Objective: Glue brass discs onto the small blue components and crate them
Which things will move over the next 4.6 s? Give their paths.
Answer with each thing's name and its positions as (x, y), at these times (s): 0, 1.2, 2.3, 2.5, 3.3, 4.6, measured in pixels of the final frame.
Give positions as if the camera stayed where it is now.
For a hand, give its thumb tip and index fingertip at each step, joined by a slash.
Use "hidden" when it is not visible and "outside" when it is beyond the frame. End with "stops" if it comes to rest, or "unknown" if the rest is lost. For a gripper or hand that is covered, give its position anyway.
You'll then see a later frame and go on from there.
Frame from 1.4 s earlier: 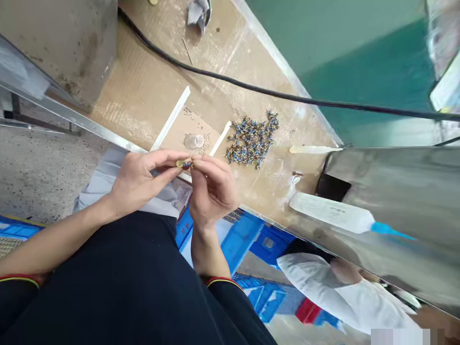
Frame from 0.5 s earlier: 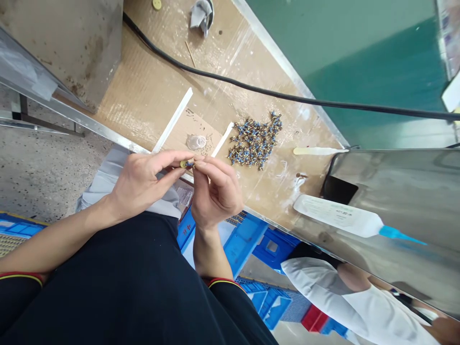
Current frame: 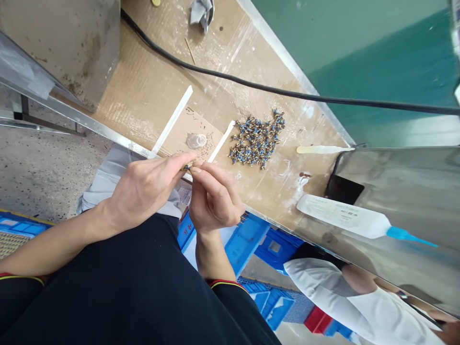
brass disc: (185, 168) (190, 173) (225, 204) (242, 214) (248, 221) hidden
small blue and brass component: (189, 167) (192, 178) (224, 206) (241, 215) (248, 221) hidden
left hand: (184, 169)/(202, 159) (184, 175)/(201, 170) (230, 209)/(236, 187) unknown
right hand: (196, 174)/(192, 169) (193, 186)/(202, 182) (221, 205)/(222, 200) (242, 217)/(241, 213) (249, 226)/(249, 219) (261, 150)/(252, 144)

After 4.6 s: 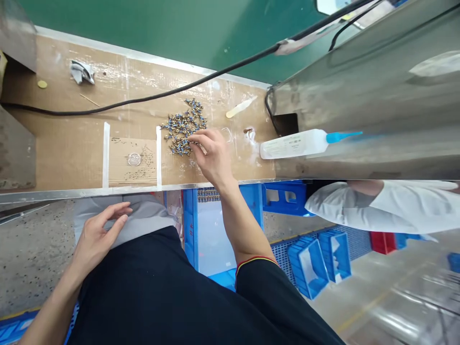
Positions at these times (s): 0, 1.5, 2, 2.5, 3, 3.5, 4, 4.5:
small blue and brass component: hidden (167, 172) (141, 164) (133, 166) stops
right hand: (190, 143)/(182, 143) (165, 170)/(165, 171) (148, 162)/(144, 164) (140, 163)/(133, 166) (141, 162)/(135, 165) stops

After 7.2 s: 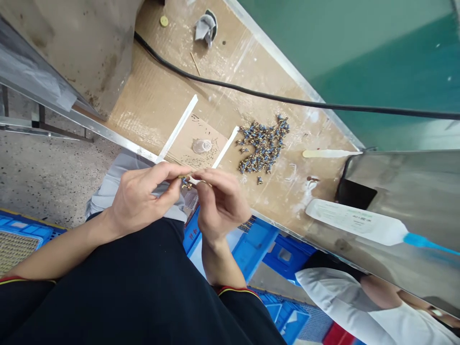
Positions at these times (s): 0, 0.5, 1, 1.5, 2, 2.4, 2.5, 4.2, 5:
brass disc: (185, 179) (194, 184) (217, 207) (225, 215) (215, 207) hidden hidden hidden hidden
small blue and brass component: (187, 184) (195, 188) (216, 209) (223, 216) (213, 208) hidden hidden hidden hidden
left hand: (178, 178)/(191, 173) (185, 182)/(207, 174) (222, 208)/(219, 186) (229, 222)/(226, 192) (237, 230)/(231, 198) (221, 219)/(216, 194) (219, 218)/(215, 193) outside (48, 221)/(70, 212)
right hand: (198, 184)/(200, 177) (199, 181)/(201, 181) (218, 203)/(215, 200) (225, 217)/(226, 214) (212, 208)/(212, 206) (247, 222)/(239, 220) (254, 225)/(244, 221) unknown

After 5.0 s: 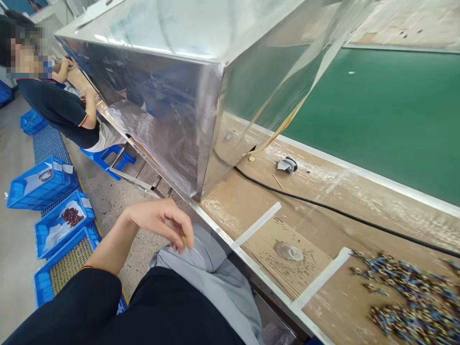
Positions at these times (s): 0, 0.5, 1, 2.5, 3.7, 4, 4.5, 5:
brass disc: (184, 241) (269, 251) (262, 249) (263, 249) (277, 269) (271, 261) (273, 262) (281, 273)
small blue and brass component: hidden (377, 321) (316, 263) (321, 264) (297, 279) (307, 284) (316, 290) (294, 280)
left hand: (194, 251)/(196, 252) (276, 260)/(274, 249) (271, 258)/(271, 248) (271, 258)/(272, 250) (290, 279)/(292, 270) (278, 268)/(275, 262) (287, 271)/(287, 264) (294, 284)/(295, 273)

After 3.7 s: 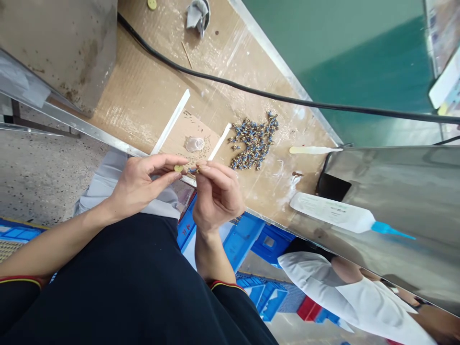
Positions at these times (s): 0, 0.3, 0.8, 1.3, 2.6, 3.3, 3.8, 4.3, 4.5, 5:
brass disc: (178, 169) (173, 163) (174, 163) (181, 171) (184, 173) (186, 175) (188, 179) (202, 186) (206, 185) (237, 215)
small blue and brass component: (193, 170) (199, 169) (204, 170) (190, 172) (189, 173) (188, 177) (190, 185) (202, 193) (204, 192) (236, 216)
left hand: (187, 173)/(189, 162) (179, 167)/(176, 162) (185, 166)/(185, 158) (191, 175)/(191, 164) (184, 178)/(202, 166) (182, 179)/(196, 168) (184, 182)/(199, 172) (194, 188)/(212, 176) (201, 190)/(211, 173) (228, 219)/(222, 184)
right hand: (201, 172)/(198, 169) (206, 171)/(204, 167) (212, 172)/(209, 167) (197, 177)/(195, 171) (195, 178)/(194, 175) (191, 182)/(191, 179) (199, 181)/(198, 179) (208, 188)/(208, 190) (215, 189)/(208, 188) (239, 219)/(237, 213)

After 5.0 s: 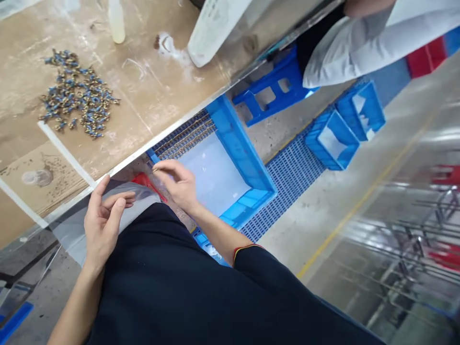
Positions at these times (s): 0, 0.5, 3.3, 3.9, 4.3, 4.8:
brass disc: (154, 170) (173, 166) hidden hidden hidden hidden
small blue and brass component: (155, 172) (173, 168) hidden hidden hidden hidden
small blue and brass component: hidden hidden (104, 162) (95, 160) (87, 159) (41, 191)
right hand: (157, 171)/(153, 168) (174, 170)/(171, 167) (99, 165)/(109, 153) (93, 163)/(99, 156) (88, 160)/(91, 159) (36, 189)/(44, 189)

